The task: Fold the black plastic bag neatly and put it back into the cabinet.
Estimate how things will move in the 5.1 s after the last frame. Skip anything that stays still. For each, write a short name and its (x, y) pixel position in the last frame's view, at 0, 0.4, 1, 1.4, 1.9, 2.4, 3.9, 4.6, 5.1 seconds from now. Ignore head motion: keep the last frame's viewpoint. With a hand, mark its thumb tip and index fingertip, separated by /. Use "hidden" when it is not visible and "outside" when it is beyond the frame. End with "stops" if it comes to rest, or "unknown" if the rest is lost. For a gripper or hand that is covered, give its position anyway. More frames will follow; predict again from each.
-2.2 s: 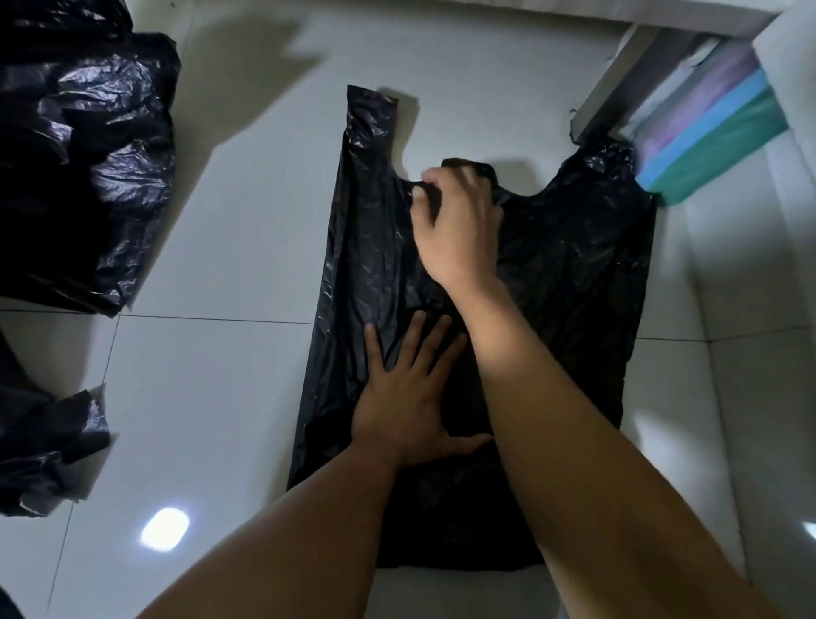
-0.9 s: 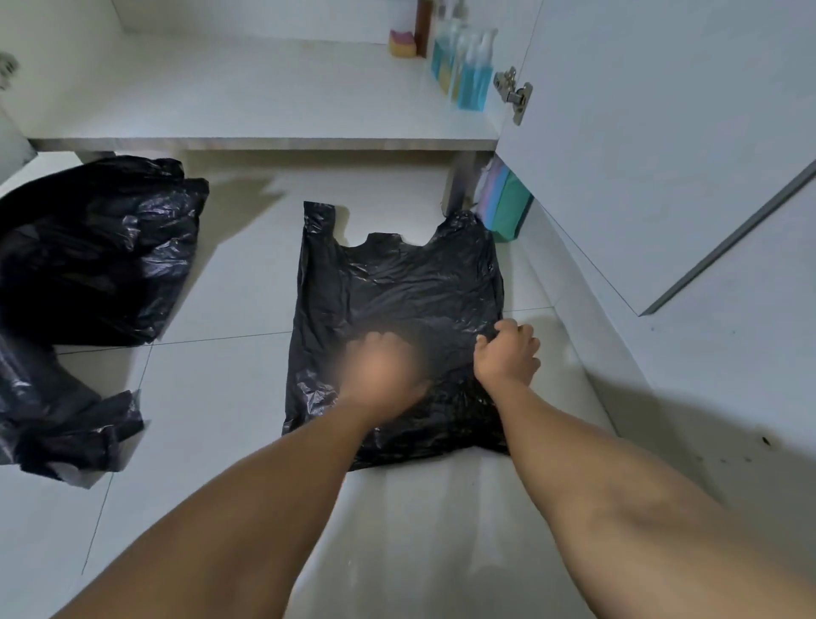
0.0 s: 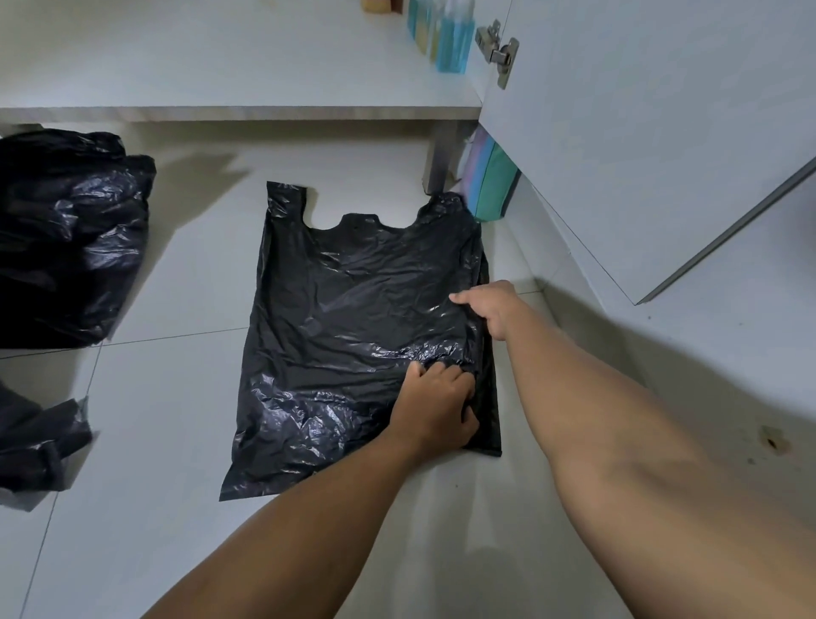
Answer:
black plastic bag: (367, 338) (370, 341) (371, 347) (374, 343) (375, 323) (375, 321) (387, 324) (392, 328) (387, 342)
left hand: (464, 407)/(457, 400) (466, 418)/(459, 408) (480, 435)/(466, 415) (478, 422)/(485, 382) (441, 421)/(402, 356) (428, 433)/(398, 352) (320, 409)/(307, 363) (333, 359)/(296, 302) outside
right hand: (442, 298)/(459, 299) (448, 264)/(449, 272) (458, 217)/(477, 207) (484, 215)/(501, 197) (493, 409)/(507, 410) (496, 416)/(499, 423) (472, 364)/(502, 332) (388, 316)/(401, 291) (126, 214)/(149, 188)

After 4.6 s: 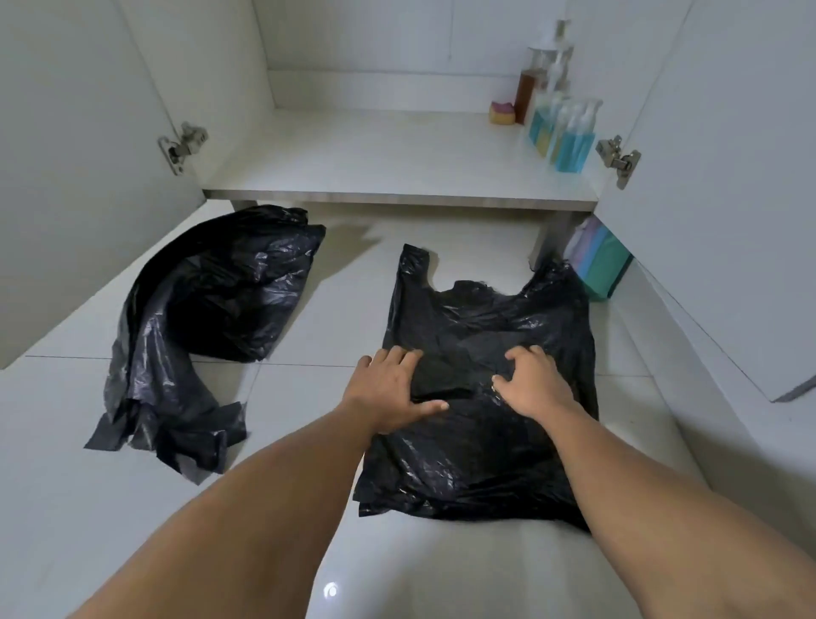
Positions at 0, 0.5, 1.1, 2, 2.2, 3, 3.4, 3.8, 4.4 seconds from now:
black plastic bag: (204, 300) (204, 300) (244, 277) (211, 241) (236, 226) (508, 131) (481, 339) (483, 368) (484, 382)
left hand: (448, 402)/(419, 348) (240, 250)/(225, 224) (251, 258)/(235, 216) (186, 86)/(178, 108) (187, 24)/(195, 52) (425, 152)/(404, 137) (413, 433)/(409, 422) (406, 453)/(392, 434) (423, 481)/(416, 436)
right hand: (495, 373)/(507, 352) (313, 266)/(328, 248) (305, 237)/(304, 232) (291, 251)/(297, 252) (370, 197)/(352, 197) (615, 142)/(606, 73) (575, 438)/(537, 408) (594, 427)/(575, 405) (538, 444)/(563, 443)

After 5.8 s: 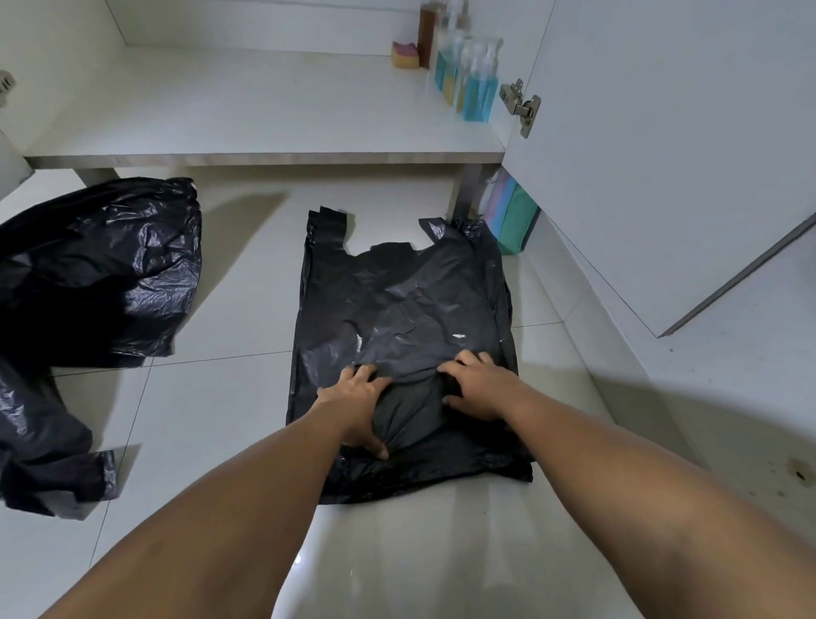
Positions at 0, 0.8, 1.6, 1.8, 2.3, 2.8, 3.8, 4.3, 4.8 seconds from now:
black plastic bag: (408, 357) (414, 376) (417, 373) (420, 373) (420, 381) (419, 375) (420, 383) stops
left hand: (385, 460)/(388, 374) (423, 385)/(412, 307) stops
right hand: (444, 400)/(441, 364) (451, 274)/(458, 263) (466, 230)/(473, 218) (489, 224)/(495, 217) (441, 255)/(461, 235) (452, 227)/(456, 213) (440, 203)/(461, 227) (483, 201)/(484, 195) (444, 270)/(456, 259)

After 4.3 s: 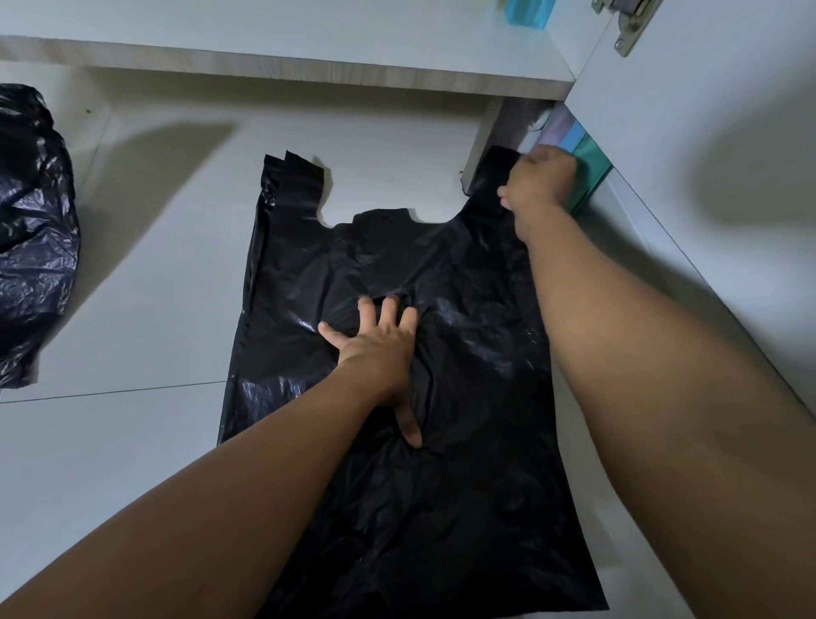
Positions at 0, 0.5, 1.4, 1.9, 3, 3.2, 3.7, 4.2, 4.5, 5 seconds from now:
black plastic bag: (411, 402) (412, 396) (394, 363) (369, 363) (379, 363) stops
black plastic bag: (32, 249) (32, 249) (32, 249) (32, 249) outside outside outside outside outside (134, 167)
left hand: (420, 445)/(409, 317) (419, 446)/(408, 321) (262, 388)/(206, 372) (228, 429)/(176, 377) outside outside outside unknown
right hand: (525, 160)/(526, 151) (458, 259)/(473, 241) (502, 364)/(509, 358) (472, 371)/(508, 328) outside outside outside outside (124, 2)/(114, 4) outside

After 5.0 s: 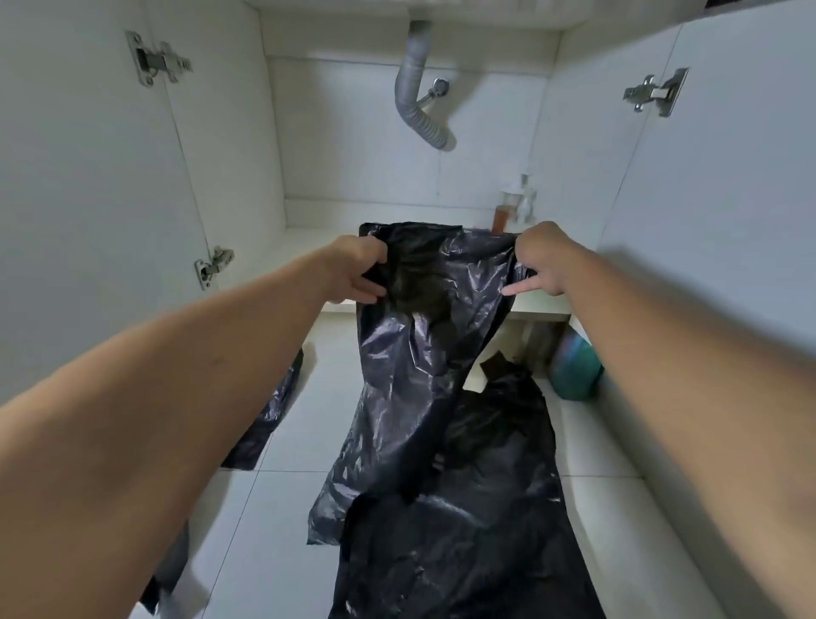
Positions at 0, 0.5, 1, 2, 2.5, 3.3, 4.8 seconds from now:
black plastic bag: (414, 351) (438, 411) (460, 510) (458, 493) (457, 506) (454, 494) (447, 490)
left hand: (382, 258)/(381, 263) (388, 466)/(400, 447) (419, 442)/(389, 487) (400, 438)/(393, 401) (417, 474)/(405, 414) (422, 574)/(414, 483) (260, 447)/(250, 419)
right hand: (510, 256)/(500, 250) (554, 473)/(539, 459) (525, 507)/(553, 521) (515, 463)/(528, 464) (488, 538)/(487, 500) (476, 555)/(483, 506) (277, 464)/(280, 439)

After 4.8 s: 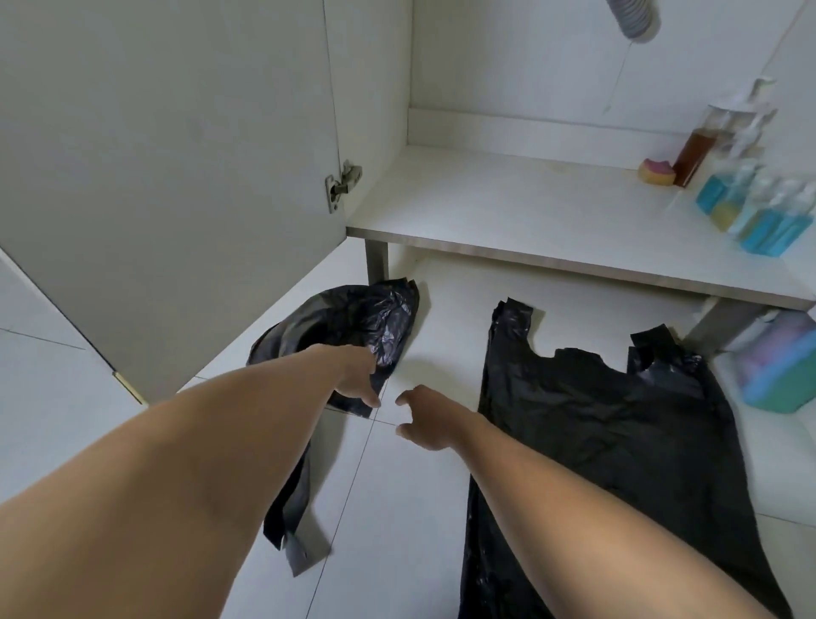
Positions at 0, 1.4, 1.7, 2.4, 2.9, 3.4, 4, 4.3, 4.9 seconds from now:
black plastic bag: (325, 332) (343, 348) (430, 286) (755, 259) (659, 448) (647, 488) (617, 507) stops
left hand: (382, 403)/(369, 367) (458, 169)/(453, 179) (530, 210)/(507, 182) (672, 167)/(670, 169) (532, 524)/(546, 493) (584, 584)/(530, 547) outside/(560, 525) outside/(550, 520) outside/(546, 502)
right hand: (398, 424)/(399, 394) (468, 307)/(470, 305) (603, 238)/(622, 238) outside (774, 595)/(750, 575) (769, 605)/(737, 590) outside/(674, 552) (688, 572)/(687, 515) outside/(656, 530)

